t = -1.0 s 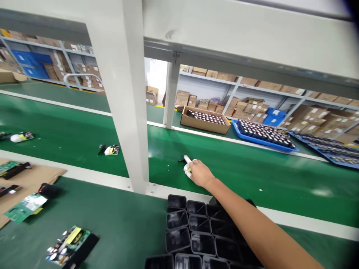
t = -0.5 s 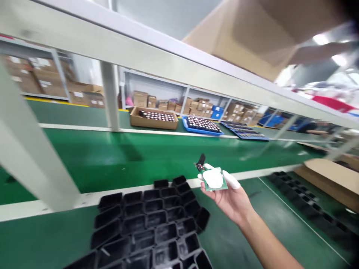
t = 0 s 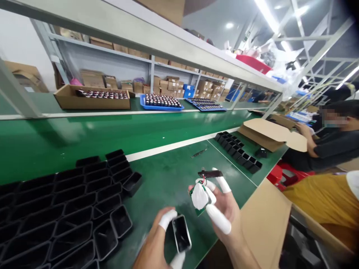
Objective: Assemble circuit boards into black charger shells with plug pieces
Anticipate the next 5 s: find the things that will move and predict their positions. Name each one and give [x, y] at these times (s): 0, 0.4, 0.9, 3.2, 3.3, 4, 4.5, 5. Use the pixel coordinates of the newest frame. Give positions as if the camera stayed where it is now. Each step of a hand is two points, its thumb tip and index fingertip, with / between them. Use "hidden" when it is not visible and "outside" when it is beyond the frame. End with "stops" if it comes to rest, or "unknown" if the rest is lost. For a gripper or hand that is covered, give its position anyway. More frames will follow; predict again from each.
green circuit board with white pad and black plug piece: [200, 197] [198, 210] [194, 224] [191, 235] [191, 237] [187, 232] [182, 226] [181, 224]
black charger shell: [181, 233] [178, 221] [177, 228] [176, 231] [176, 231] [175, 230] [175, 228] [176, 227]
left hand: [181, 244]/[177, 215] [175, 229]/[172, 204] [176, 239]/[177, 208] [180, 246]/[187, 211] [180, 246]/[187, 211] [178, 245]/[182, 210] [180, 245]/[177, 210] [179, 238]/[178, 206]
right hand: [209, 205]/[215, 172] [197, 217]/[216, 183] [198, 235]/[220, 191] [195, 230]/[193, 212] [198, 226]/[195, 210] [192, 264]/[205, 208] [184, 238]/[193, 205] [181, 221]/[179, 206]

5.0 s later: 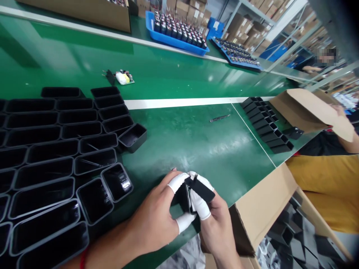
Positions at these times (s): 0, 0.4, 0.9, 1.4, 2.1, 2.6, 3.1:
green circuit board with white pad and black plug piece: [192, 196] [192, 196] [194, 194] [211, 169] [212, 167] hidden hidden
black charger shell: [185, 197] [185, 198] [186, 196] [212, 187] [213, 185] [247, 147] [248, 140]
left hand: [185, 205]/[189, 175] [185, 206]/[192, 176] [185, 205]/[193, 176] [182, 205]/[184, 173] [179, 198]/[186, 176] [178, 197]/[189, 188] [179, 202]/[189, 192]
right hand: [193, 193]/[191, 175] [194, 189]/[189, 174] [200, 198]/[198, 179] [224, 181]/[214, 178] [225, 183]/[219, 177] [257, 147]/[257, 142] [253, 137]/[257, 132]

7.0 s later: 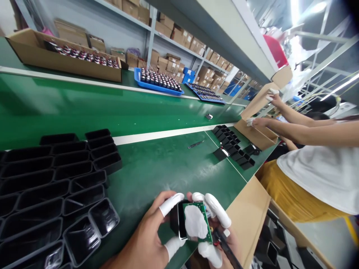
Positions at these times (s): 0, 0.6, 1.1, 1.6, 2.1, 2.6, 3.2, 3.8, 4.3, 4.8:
green circuit board with white pad and black plug piece: [196, 222] [198, 230] [193, 224] [193, 221] [192, 221] [192, 223] [190, 222] [187, 221] [184, 219] [185, 222]
left hand: [183, 236]/[186, 199] [182, 237]/[190, 201] [180, 237]/[187, 201] [177, 235]/[186, 199] [178, 235]/[186, 200] [176, 236]/[187, 200] [178, 235]/[187, 200] [175, 235]/[185, 200] [173, 231]/[184, 200] [172, 238]/[185, 203]
right hand: [212, 245]/[208, 199] [204, 262]/[210, 209] [198, 252]/[202, 203] [201, 250]/[202, 203] [196, 253]/[204, 211] [193, 259]/[206, 216] [191, 256]/[202, 215] [192, 252]/[196, 215] [188, 246]/[191, 213] [193, 249]/[194, 217]

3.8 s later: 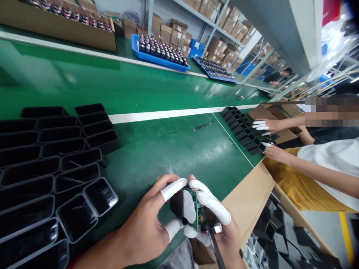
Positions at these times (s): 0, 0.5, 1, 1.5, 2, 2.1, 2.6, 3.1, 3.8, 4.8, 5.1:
right hand: [193, 234]/[199, 199] [189, 227]/[194, 197] [194, 230]/[198, 202] [195, 241]/[199, 206] [194, 235]/[204, 206] [196, 234]/[201, 206] [195, 232]/[200, 203] [190, 232]/[195, 203] [196, 231]/[198, 209] [199, 231]/[203, 205] [196, 233]/[199, 205]

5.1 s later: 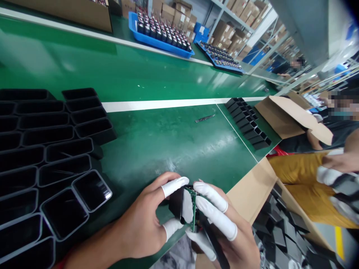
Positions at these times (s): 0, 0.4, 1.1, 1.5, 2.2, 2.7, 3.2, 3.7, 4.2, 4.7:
green circuit board with white pad and black plug piece: [190, 207] [189, 207] [183, 195] [183, 197] [183, 194] [185, 196] [184, 199] [215, 206] [200, 199] [199, 204]
black charger shell: [177, 203] [178, 204] [177, 197] [177, 198] [177, 195] [177, 197] [177, 199] [180, 201] [175, 200] [174, 200]
left hand: [176, 217]/[190, 183] [178, 217]/[192, 184] [174, 204]/[178, 176] [174, 206]/[183, 177] [175, 205]/[178, 176] [175, 206]/[180, 178] [171, 204]/[181, 175] [176, 212]/[183, 182] [179, 212]/[179, 178] [182, 217]/[184, 180]
right hand: [197, 231]/[201, 203] [199, 230]/[199, 207] [188, 221]/[195, 194] [189, 210]/[198, 187] [198, 218]/[203, 202] [199, 226]/[206, 203] [194, 223]/[194, 209] [221, 175]/[213, 174] [216, 209]/[208, 169] [208, 237]/[243, 172]

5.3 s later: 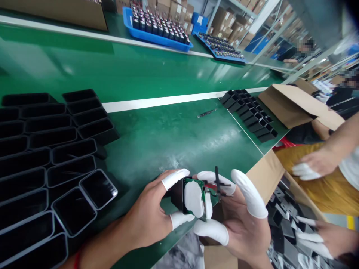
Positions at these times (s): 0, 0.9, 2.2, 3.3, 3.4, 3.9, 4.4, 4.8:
right hand: [200, 228]/[238, 177] [192, 234]/[225, 186] [196, 229]/[225, 185] [193, 231]/[221, 184] [193, 232]/[219, 185] [193, 232]/[220, 184] [193, 232]/[216, 186] [196, 232]/[223, 188]

